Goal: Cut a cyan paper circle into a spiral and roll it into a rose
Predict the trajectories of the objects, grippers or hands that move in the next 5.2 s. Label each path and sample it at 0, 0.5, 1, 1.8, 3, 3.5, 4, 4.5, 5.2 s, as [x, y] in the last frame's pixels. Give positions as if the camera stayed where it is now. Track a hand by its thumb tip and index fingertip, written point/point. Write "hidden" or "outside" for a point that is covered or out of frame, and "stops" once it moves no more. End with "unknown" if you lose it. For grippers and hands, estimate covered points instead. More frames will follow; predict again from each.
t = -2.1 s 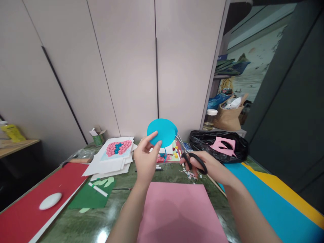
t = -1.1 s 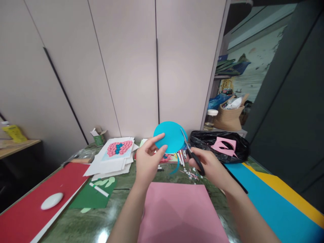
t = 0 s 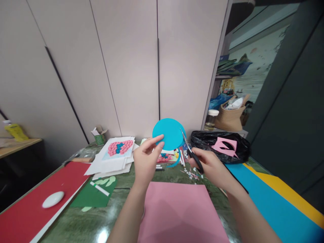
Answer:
left hand: [164, 143]/[163, 137] [168, 146]/[163, 134] [169, 147]/[165, 136] [167, 145]/[166, 139] [169, 148]/[166, 136] [168, 146]/[167, 139] [166, 145]/[166, 139] [168, 146]/[163, 134] [169, 148]/[165, 135]

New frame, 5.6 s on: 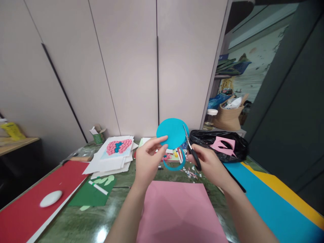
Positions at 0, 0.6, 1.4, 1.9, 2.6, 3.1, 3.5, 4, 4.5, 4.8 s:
left hand: [167, 145]/[167, 138] [166, 144]/[163, 133] [168, 146]/[164, 133] [168, 146]/[166, 135] [164, 143]/[166, 138] [162, 142]/[162, 135] [166, 144]/[162, 133] [168, 146]/[165, 135] stops
right hand: [185, 155]/[192, 161] [184, 156]/[194, 161] [184, 156]/[193, 161] [184, 156]/[195, 161] [185, 157]/[195, 161] [187, 157]/[199, 161] [185, 158]/[197, 162] [185, 157]/[193, 160] [186, 158]/[196, 162] [185, 158]/[197, 161]

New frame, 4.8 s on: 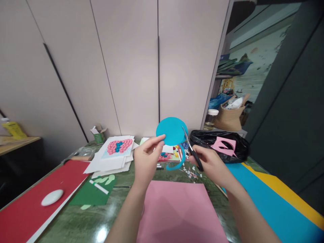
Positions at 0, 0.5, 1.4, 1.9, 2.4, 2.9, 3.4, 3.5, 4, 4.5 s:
left hand: [164, 142]/[164, 137] [167, 144]/[162, 133] [166, 144]/[165, 137] [164, 142]/[162, 134] [167, 143]/[159, 131] [168, 146]/[163, 133] [166, 144]/[164, 135] [166, 144]/[164, 136] [166, 143]/[160, 132] [169, 145]/[164, 133]

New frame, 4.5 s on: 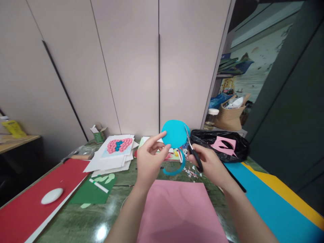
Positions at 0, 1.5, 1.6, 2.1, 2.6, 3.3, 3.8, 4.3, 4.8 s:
right hand: [185, 155]/[193, 161] [185, 158]/[196, 162] [185, 158]/[195, 162] [186, 156]/[194, 161] [185, 157]/[196, 161] [185, 159]/[196, 163] [187, 157]/[196, 161] [187, 158]/[198, 162] [187, 157]/[200, 162]

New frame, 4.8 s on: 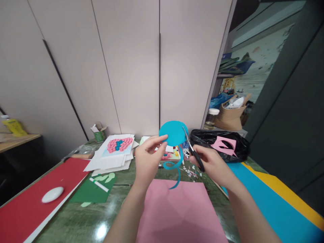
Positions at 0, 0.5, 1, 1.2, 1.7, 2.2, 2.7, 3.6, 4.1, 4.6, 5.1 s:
left hand: [167, 143]/[167, 137] [167, 143]/[165, 133] [169, 145]/[167, 134] [170, 146]/[168, 134] [168, 144]/[169, 138] [166, 143]/[166, 134] [167, 143]/[163, 131] [170, 146]/[165, 131] [169, 144]/[169, 136] [167, 142]/[167, 135] [168, 143]/[164, 133]
right hand: [188, 156]/[200, 161] [187, 158]/[200, 162] [187, 157]/[194, 162] [187, 156]/[193, 161] [188, 157]/[198, 162] [189, 157]/[199, 163] [188, 159]/[199, 164] stops

